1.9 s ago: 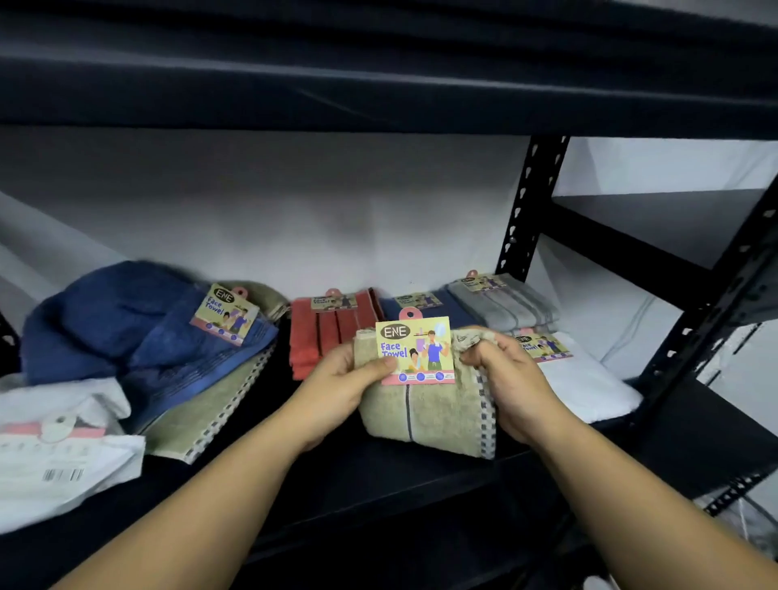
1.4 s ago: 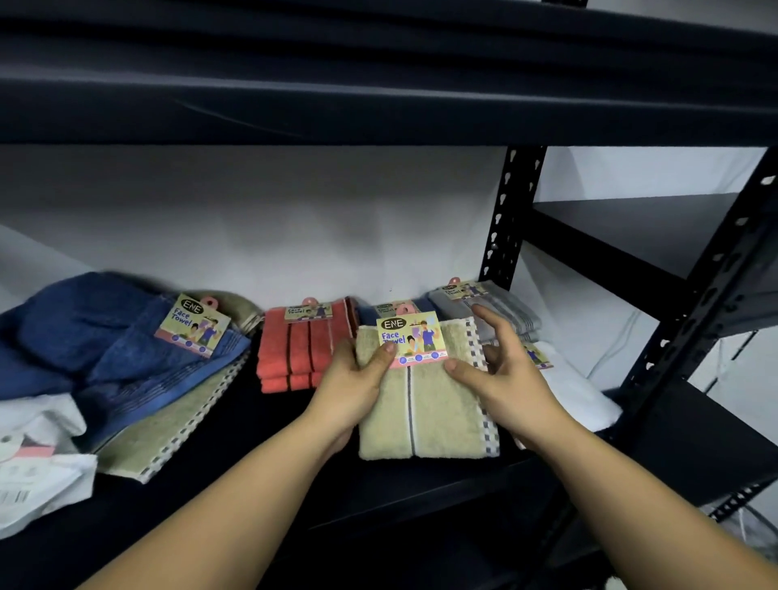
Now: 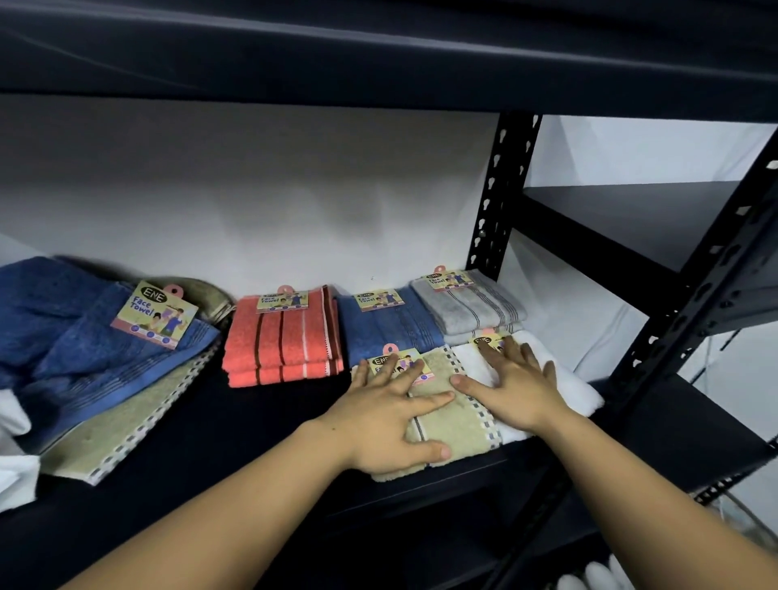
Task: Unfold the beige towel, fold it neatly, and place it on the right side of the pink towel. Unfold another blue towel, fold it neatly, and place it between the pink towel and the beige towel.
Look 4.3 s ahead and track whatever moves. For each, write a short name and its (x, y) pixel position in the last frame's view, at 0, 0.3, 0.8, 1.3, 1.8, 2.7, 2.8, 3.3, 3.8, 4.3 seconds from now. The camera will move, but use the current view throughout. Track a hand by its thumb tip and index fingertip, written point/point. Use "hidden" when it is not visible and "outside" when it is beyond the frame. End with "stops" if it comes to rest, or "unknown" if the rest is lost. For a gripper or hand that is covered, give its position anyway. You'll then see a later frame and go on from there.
blue face towel: (79, 338) (79, 338) (79, 338) (52, 333) (64, 338) (212, 348) (229, 339) (253, 407) (263, 427) (349, 505)
left hand: (446, 451)/(454, 390) (441, 435)/(419, 356) (228, 440)/(234, 401) (148, 335)/(147, 320) (140, 308)/(131, 307) (136, 462)/(116, 365) (141, 462)/(122, 374) (136, 359)/(168, 356) (171, 334)/(183, 303) (214, 378)/(225, 354)
right hand: (452, 375)/(479, 339) (449, 371)/(478, 334) (279, 365)/(294, 317) (276, 365)/(289, 323) (272, 363)/(291, 326) (257, 277)/(264, 286) (287, 264)/(292, 270) (290, 310)/(306, 306) (314, 323)/(314, 291) (442, 329)/(471, 285)

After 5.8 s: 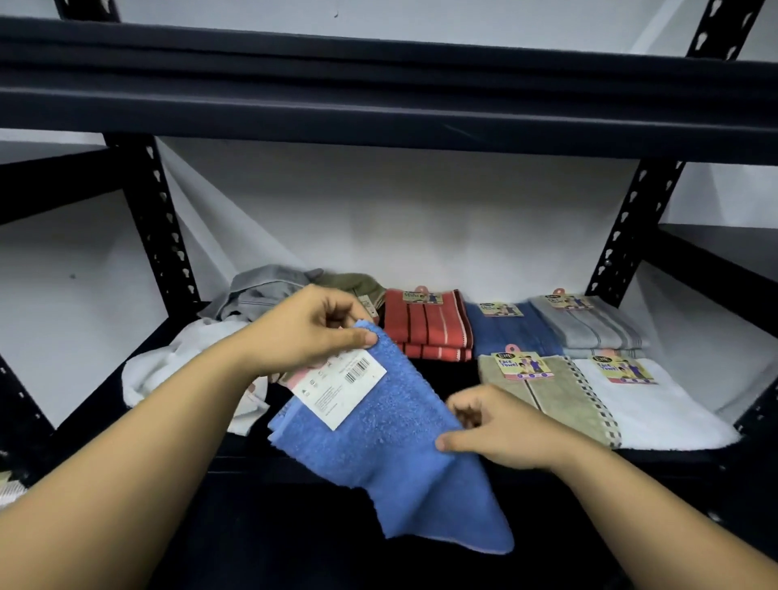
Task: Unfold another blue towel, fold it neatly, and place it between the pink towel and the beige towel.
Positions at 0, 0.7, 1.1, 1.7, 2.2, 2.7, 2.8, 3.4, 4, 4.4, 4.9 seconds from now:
blue face towel: (389, 438) (380, 403) (367, 396) (360, 392) stops
left hand: (376, 338)/(369, 339) (293, 345)/(285, 347) (288, 350)/(279, 353) (438, 431)/(430, 399) (428, 405)/(446, 413) (448, 411)/(445, 412) (451, 417)/(446, 417) (458, 418)/(455, 393) (452, 414)/(452, 409) (421, 422)/(428, 417) (433, 422)/(434, 394)
right hand: (434, 448)/(455, 442) (447, 370)/(458, 375) (442, 370)/(461, 360) (456, 374)/(469, 376) (466, 433)/(477, 407) (462, 433)/(478, 414) (462, 432)/(480, 416) (467, 429)/(480, 422) (459, 417)/(461, 409) (465, 429)/(469, 425) (463, 409)/(464, 407)

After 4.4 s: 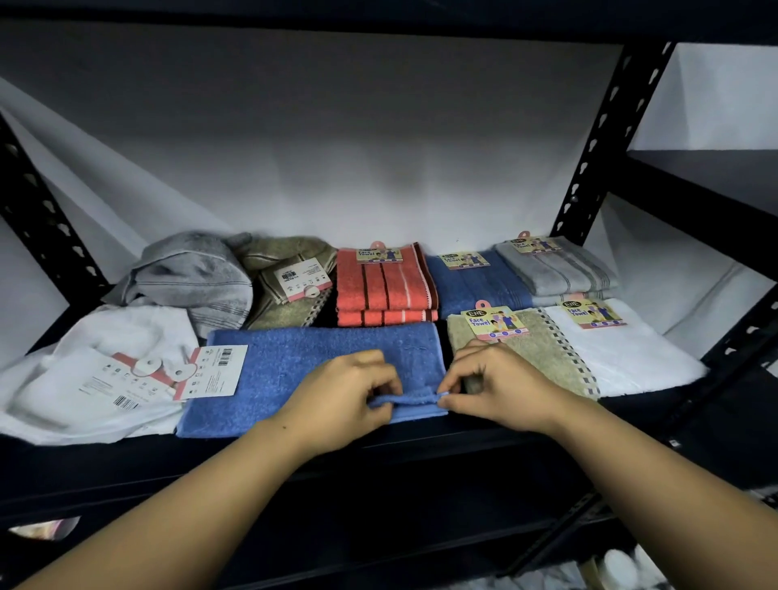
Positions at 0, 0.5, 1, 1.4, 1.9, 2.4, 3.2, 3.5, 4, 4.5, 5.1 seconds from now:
blue face towel: (312, 377) (312, 378) (335, 366) (332, 369) (330, 374) (329, 376) (315, 382) (316, 382) (321, 381) (318, 383) (322, 389)
left hand: (388, 403)/(396, 395) (402, 402)/(400, 368) (370, 266)/(358, 273) (374, 271)/(360, 277) (392, 287)/(379, 289) (398, 304)/(386, 305) (418, 428)/(420, 409) (394, 431)/(398, 412) (350, 431)/(350, 419) (350, 435)/(354, 422) (304, 393)/(304, 384)
right hand: (438, 402)/(441, 397) (434, 381)/(435, 379) (362, 374)/(374, 353) (359, 393)/(365, 355) (342, 392)/(367, 338) (359, 385)/(392, 342) (435, 419)/(434, 410) (441, 423)/(434, 407) (442, 427)/(440, 415) (441, 423)/(442, 419) (399, 393)/(412, 385)

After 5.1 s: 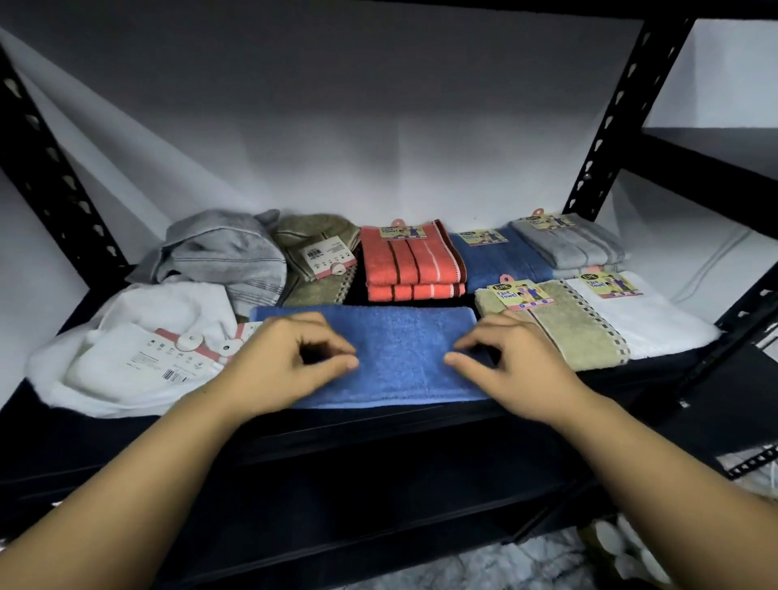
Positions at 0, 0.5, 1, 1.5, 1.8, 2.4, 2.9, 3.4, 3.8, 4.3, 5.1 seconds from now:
blue face towel: (371, 356) (359, 356) (374, 357) (377, 357) (383, 355) (388, 344) (348, 360) (332, 357) (336, 357) (339, 351) (337, 350)
left hand: (355, 361)/(354, 352) (322, 339)/(311, 303) (331, 344)/(313, 305) (350, 361)/(360, 337) (357, 358)/(370, 328) (384, 353)/(400, 326) (277, 357)/(275, 348) (279, 358)/(269, 355) (283, 355)/(270, 355) (285, 320)/(282, 335) (288, 406)/(294, 394)
right hand: (447, 358)/(454, 352) (351, 350)/(371, 308) (428, 347)/(440, 316) (444, 348)/(439, 325) (458, 359)/(438, 301) (416, 281)/(404, 263) (291, 366)/(279, 341) (283, 377)/(293, 327) (298, 370)/(299, 323) (294, 434)/(304, 314) (311, 388)/(322, 381)

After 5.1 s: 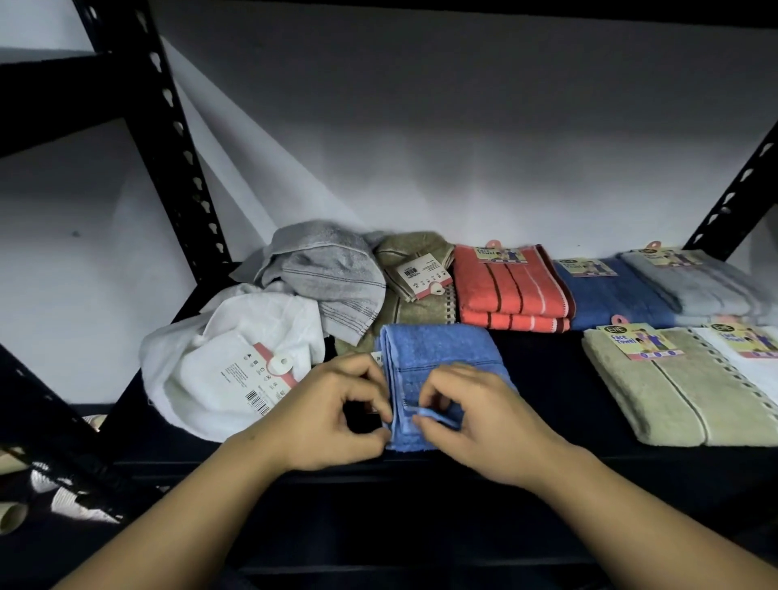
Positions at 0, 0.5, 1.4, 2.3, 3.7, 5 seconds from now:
blue face towel: (444, 381) (442, 379) (444, 379) (440, 391) (465, 377) (662, 269)
left hand: (387, 433)/(395, 421) (401, 439)/(402, 419) (404, 444)/(410, 415) (404, 445)/(407, 417) (443, 401)/(445, 390) (594, 225)/(590, 230)
right hand: (415, 418)/(427, 412) (413, 432)/(421, 419) (421, 441)/(402, 416) (409, 370)/(408, 335) (442, 408)/(441, 388) (680, 240)/(677, 221)

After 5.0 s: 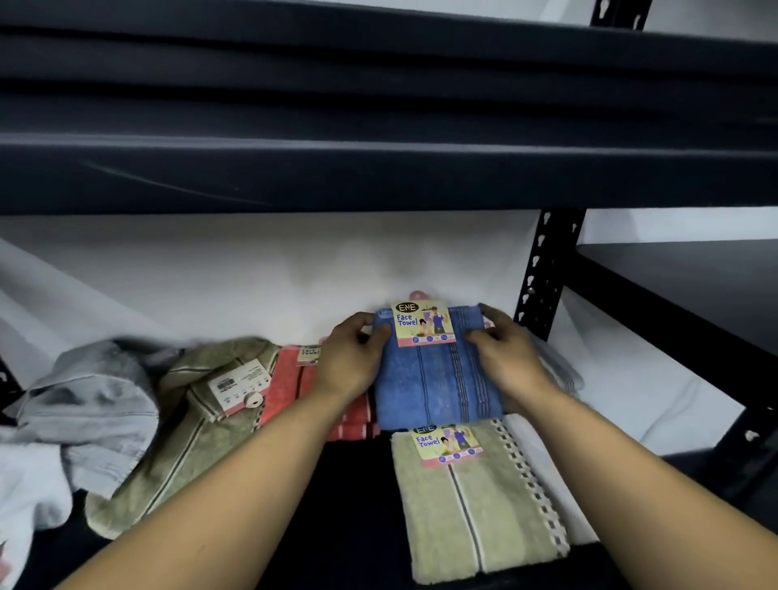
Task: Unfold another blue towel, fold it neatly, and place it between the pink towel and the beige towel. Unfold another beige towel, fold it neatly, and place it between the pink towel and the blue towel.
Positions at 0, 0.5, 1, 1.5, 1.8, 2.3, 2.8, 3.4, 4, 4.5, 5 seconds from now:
blue face towel: (435, 367) (434, 369) (426, 375) (424, 379) (416, 375) (416, 375) (416, 375) (416, 375) hidden hidden hidden
beige face towel with checkered edge: (188, 420) (188, 420) (188, 420) (188, 420) (188, 420) (188, 420) (200, 443) (166, 428) (169, 499) (212, 535) outside
left hand: (386, 323)/(387, 327) (401, 348)/(390, 333) (411, 371)/(391, 352) (426, 390)/(395, 347) (394, 382)/(370, 331) (213, 470)/(214, 421) (214, 367)/(207, 348) (163, 331)/(162, 335) (193, 361)/(223, 316) (217, 410)/(217, 343) (272, 517)/(229, 461)
right hand: (468, 331)/(467, 311) (455, 357)/(446, 334) (432, 364)/(441, 335) (426, 370)/(440, 340) (412, 353)/(426, 323) (271, 415)/(292, 376) (279, 418)/(300, 382) (233, 382)/(274, 361) (198, 404)/(258, 382) (280, 403)/(296, 383) (330, 568)/(317, 481)

